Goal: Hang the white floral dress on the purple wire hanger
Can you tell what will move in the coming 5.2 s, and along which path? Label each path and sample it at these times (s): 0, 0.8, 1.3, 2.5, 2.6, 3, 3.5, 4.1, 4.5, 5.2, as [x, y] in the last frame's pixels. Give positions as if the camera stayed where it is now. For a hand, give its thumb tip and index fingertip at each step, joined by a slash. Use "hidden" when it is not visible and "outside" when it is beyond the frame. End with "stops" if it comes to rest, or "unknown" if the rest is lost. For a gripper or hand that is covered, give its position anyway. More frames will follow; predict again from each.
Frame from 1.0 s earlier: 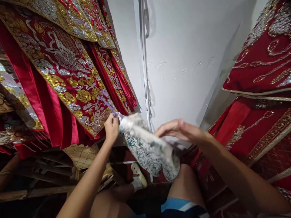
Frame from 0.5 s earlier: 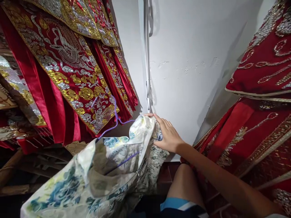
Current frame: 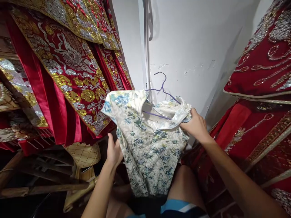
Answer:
white floral dress: [148, 142] [143, 145] [141, 144] [150, 139] stops
purple wire hanger: [161, 97] [150, 108] stops
left hand: [111, 133]/[128, 131] [134, 156]/[133, 153] [128, 159]/[124, 156] [156, 165]/[158, 167] [156, 166]/[157, 167] [156, 166]/[157, 167] [156, 166]/[157, 167] [157, 166]/[156, 167] [156, 166]/[156, 168] [155, 166]/[155, 170]
right hand: [178, 121]/[184, 112] [161, 142]/[159, 129] [153, 153]/[154, 154] [158, 161]/[158, 164] [158, 162]/[158, 165] [159, 161]/[159, 165] [157, 162]/[158, 164] [162, 160]/[159, 159] [159, 155]/[157, 154] [156, 139]/[154, 139]

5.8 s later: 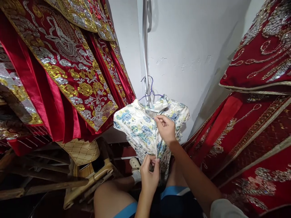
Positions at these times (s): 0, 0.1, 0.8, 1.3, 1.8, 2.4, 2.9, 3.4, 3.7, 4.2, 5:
white floral dress: [150, 134] [150, 134] [151, 132] [151, 132] [154, 134] [148, 129] [150, 133] [155, 131] [156, 143] [157, 168] [148, 141]
left hand: [158, 159]/[158, 164] [158, 159]/[158, 163] [159, 161]/[158, 166] [159, 158]/[160, 160] [156, 101]/[157, 101] [109, 102]/[112, 104] [111, 105]/[114, 108] [124, 131]/[128, 127] [130, 141]/[133, 139] [156, 144]/[159, 147] [125, 148]/[123, 154]
right hand: [156, 119]/[153, 119] [155, 117]/[153, 117] [156, 100]/[154, 101] [159, 102]/[157, 102] [160, 102]/[157, 102] [150, 130]/[149, 132] [160, 140]/[158, 141] [162, 144]/[160, 147] [172, 145]/[172, 150] [155, 162]/[149, 153] [155, 114]/[151, 110]

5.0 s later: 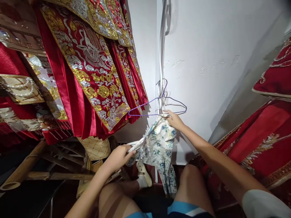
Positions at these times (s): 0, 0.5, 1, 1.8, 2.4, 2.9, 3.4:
white floral dress: [158, 147] [158, 146] [154, 146] [166, 149] [171, 144] stops
purple wire hanger: [160, 106] [167, 110] [166, 109] [167, 109] [166, 106] [164, 103] [164, 103]
left hand: [135, 150]/[133, 156] [136, 124]/[138, 125] [133, 121]/[128, 125] [147, 110]/[146, 111] [145, 108]/[144, 108] [142, 106]/[143, 109] [148, 105]/[148, 107]
right hand: [168, 118]/[163, 114] [174, 121]/[174, 123] [171, 123]/[170, 125] [195, 131]/[204, 107] [204, 117]/[202, 115] unknown

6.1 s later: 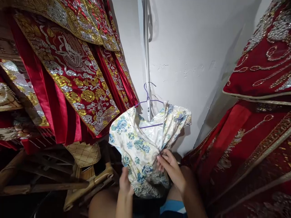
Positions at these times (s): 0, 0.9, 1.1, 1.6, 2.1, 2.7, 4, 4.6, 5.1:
white floral dress: [145, 147] [150, 142] [151, 140] [153, 138] [151, 146] [153, 143] [151, 141] [151, 135] [156, 166]
left hand: [139, 160]/[138, 153] [155, 165]/[154, 164] [159, 167]/[158, 173] [157, 177]/[157, 181] [149, 108]/[151, 110] [152, 110]/[150, 113] [152, 112]/[153, 116] [110, 128]/[111, 131] [136, 148]/[137, 150]
right hand: [158, 157]/[159, 158] [157, 162]/[155, 166] [160, 150]/[160, 155] [153, 107]/[153, 109] [152, 114]/[151, 116] [155, 114]/[152, 114] [154, 113]/[156, 118] [157, 141]/[160, 147] [166, 155]/[168, 163]

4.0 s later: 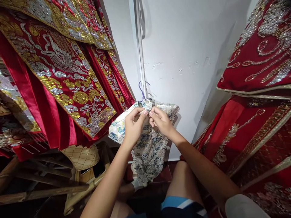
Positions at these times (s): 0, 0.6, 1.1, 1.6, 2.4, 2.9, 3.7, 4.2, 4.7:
white floral dress: [148, 140] [148, 133] [155, 164] [152, 195] [150, 143] [152, 140] [152, 148] [156, 136] [155, 140]
purple wire hanger: [144, 100] [144, 100] [144, 100] [144, 100] [144, 100] [150, 110] [147, 109] [143, 104] [143, 105]
left hand: [148, 111]/[148, 114] [106, 128]/[108, 132] [133, 148]/[135, 149] [150, 161]/[154, 160] [122, 143]/[117, 148] [123, 137]/[125, 135] [128, 114]/[129, 111] [126, 109]/[119, 111] [126, 110]/[122, 114]
right hand: [149, 111]/[152, 117] [155, 139]/[158, 145] [164, 152]/[166, 160] [157, 188]/[153, 187] [159, 115]/[155, 116] [168, 116]/[170, 118] [170, 117]/[173, 102] unknown

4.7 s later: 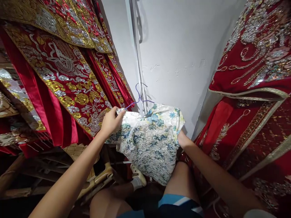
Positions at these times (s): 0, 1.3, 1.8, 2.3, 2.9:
white floral dress: [151, 139] [116, 163] [144, 136] [141, 140] [139, 140]
purple wire hanger: [140, 107] [123, 125] [141, 99] [143, 108] [143, 108]
left hand: [124, 111]/[120, 114] [142, 103]/[148, 109] [112, 125]/[120, 124] [137, 149]/[134, 144] [130, 155]/[117, 152]
right hand: [173, 117]/[162, 118] [162, 128]/[161, 132] [171, 108]/[170, 110] [154, 145]/[158, 136] [148, 154]/[149, 159]

